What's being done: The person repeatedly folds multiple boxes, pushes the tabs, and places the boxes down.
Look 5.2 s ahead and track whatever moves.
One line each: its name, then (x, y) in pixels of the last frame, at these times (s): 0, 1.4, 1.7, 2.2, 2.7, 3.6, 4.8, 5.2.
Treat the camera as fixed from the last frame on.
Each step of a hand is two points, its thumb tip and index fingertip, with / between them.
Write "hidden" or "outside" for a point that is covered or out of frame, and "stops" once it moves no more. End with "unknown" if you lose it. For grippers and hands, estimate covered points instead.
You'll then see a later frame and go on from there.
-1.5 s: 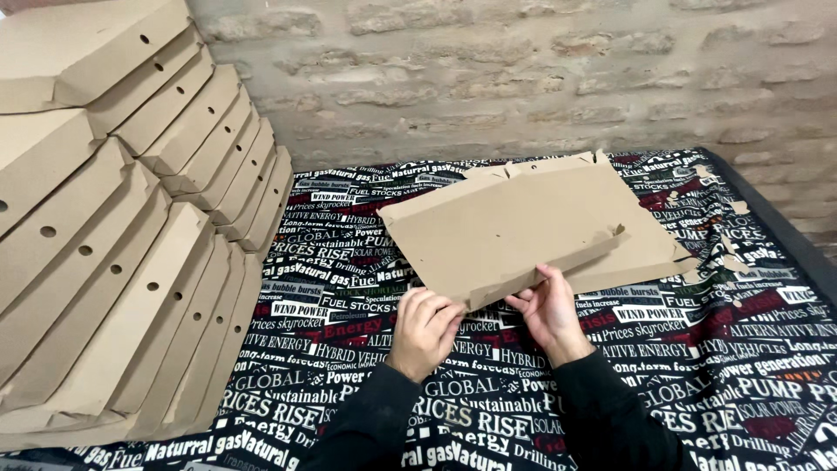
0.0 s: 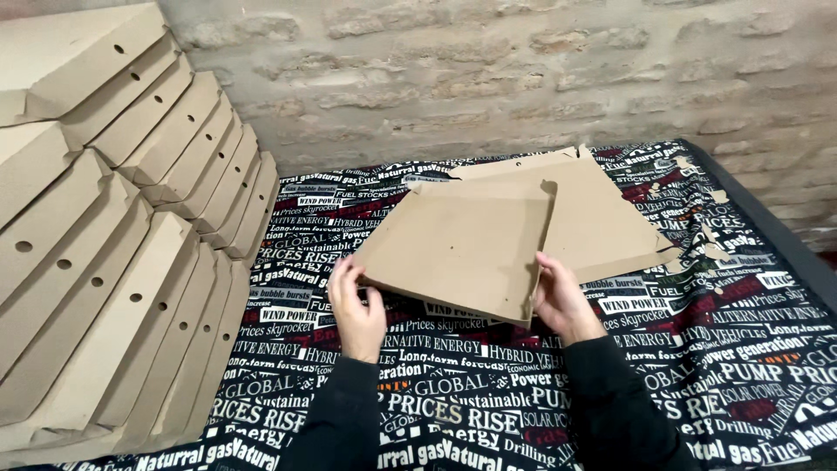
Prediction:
cardboard pizza box base: (458, 249) (484, 227) (485, 229) (470, 244) (467, 234) (469, 238) (474, 260) (468, 239)
left hand: (368, 292)/(368, 277) (449, 308)/(445, 308) (457, 310)/(444, 295) (377, 298)/(373, 294) (470, 326)/(459, 296) (460, 321)/(456, 319) (379, 297)/(378, 288) (471, 330)/(457, 319)
right hand: (537, 254)/(528, 261) (488, 270)/(501, 260) (486, 269)/(499, 259) (588, 237)/(550, 239) (493, 268)/(506, 261) (497, 266)/(507, 262) (553, 248)/(544, 260) (514, 258)/(516, 269)

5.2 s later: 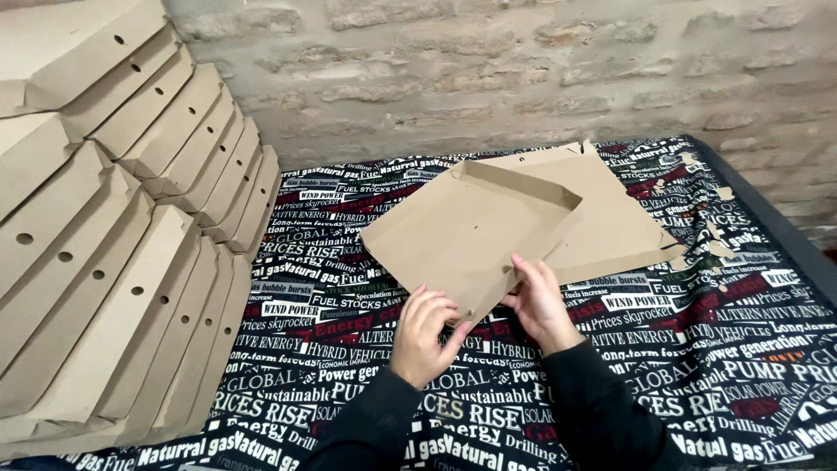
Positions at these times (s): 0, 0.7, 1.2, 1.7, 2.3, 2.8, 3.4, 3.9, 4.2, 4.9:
cardboard pizza box base: (471, 235) (459, 228) (358, 261) stops
cardboard pizza box lid: (599, 220) (599, 220) (558, 218) (544, 219) (550, 228) (549, 230) (511, 234) (505, 251) (505, 247) (539, 217)
left hand: (473, 327)/(459, 316) (484, 340)/(473, 321) (452, 319)/(442, 302) (468, 296)/(465, 282) (484, 270)/(481, 269) (484, 276)/(477, 267) (409, 276)/(398, 271) (402, 293)/(389, 286) (429, 292)/(416, 265) (491, 301)/(488, 298)
right hand: (516, 255)/(518, 266) (514, 256)/(512, 257) (550, 291)/(547, 271) (537, 261)/(536, 255) (520, 265)/(520, 259) (510, 274)/(511, 272) (556, 268)/(556, 265) (603, 236)/(585, 241) (600, 244)/(579, 243) (582, 246)/(576, 244)

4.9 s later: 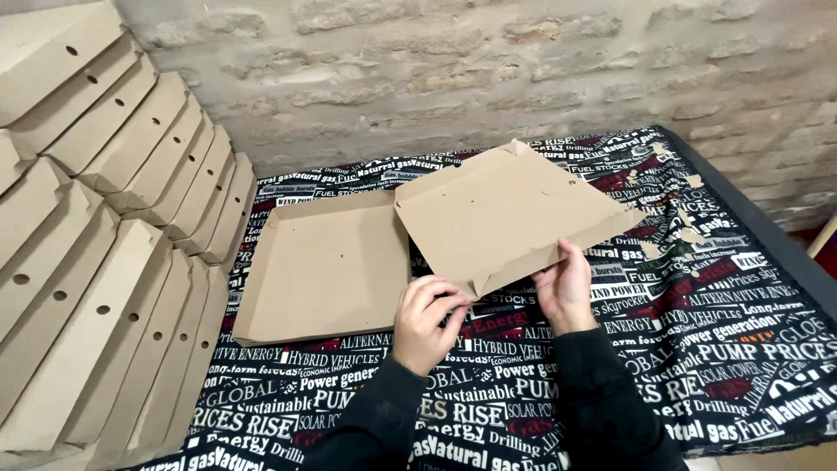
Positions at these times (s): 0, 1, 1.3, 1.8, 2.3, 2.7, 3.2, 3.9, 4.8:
cardboard pizza box lid: (504, 216) (497, 211) (492, 215) (487, 228) (501, 222) (500, 218) (499, 214) (474, 248) (488, 202)
left hand: (468, 301)/(465, 298) (452, 291)/(442, 283) (406, 284)/(399, 278) (420, 286)/(411, 263) (474, 314)/(466, 311) (466, 307)/(460, 305) (467, 307)/(461, 295) (356, 292)/(362, 293) (466, 309)/(459, 309)
right hand: (559, 240)/(553, 238) (540, 250)/(545, 238) (631, 235)/(572, 217) (569, 224)/(553, 228) (559, 231)/(551, 232) (554, 238)/(550, 236) (547, 248)/(546, 243) (564, 233)/(542, 245) (536, 243)/(528, 240)

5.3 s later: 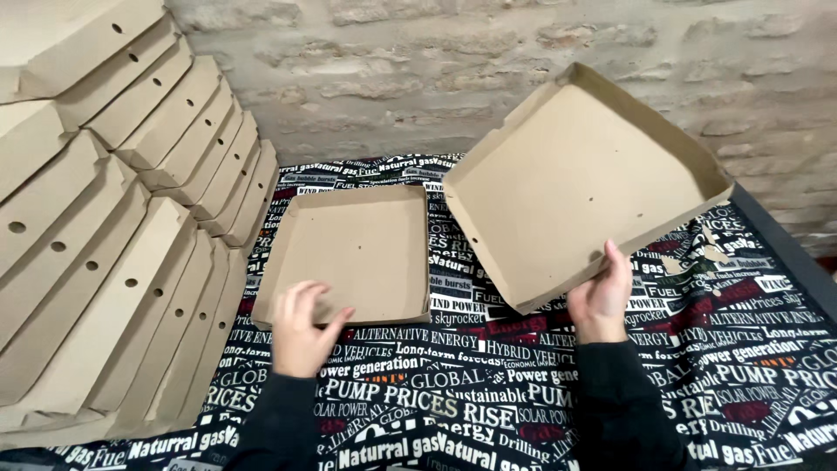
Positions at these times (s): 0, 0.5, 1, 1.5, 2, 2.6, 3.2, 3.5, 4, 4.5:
cardboard pizza box base: (349, 254) (353, 252) (357, 260) (341, 297) hidden hidden hidden hidden hidden hidden
cardboard pizza box lid: (582, 187) (505, 152) (352, 167) (359, 225) (372, 245) (378, 246) (383, 249) (382, 251) (369, 259) (354, 253)
left hand: (351, 309)/(331, 291) (306, 329)/(265, 296) (318, 336)/(292, 299) (318, 332)/(301, 302) (316, 334)/(290, 300) (321, 335)/(312, 293) (320, 335)/(312, 294) (325, 339)/(311, 293) (286, 310)/(278, 290) (322, 309)/(305, 309)
right hand: (609, 246)/(611, 239) (523, 182)/(534, 162) (379, 197)/(378, 158) (362, 269)/(358, 244) (385, 308)/(367, 289) (451, 251)/(471, 250) (459, 261)/(468, 273) (457, 276)/(473, 275) (438, 290)/(441, 289) (445, 266)/(429, 280)

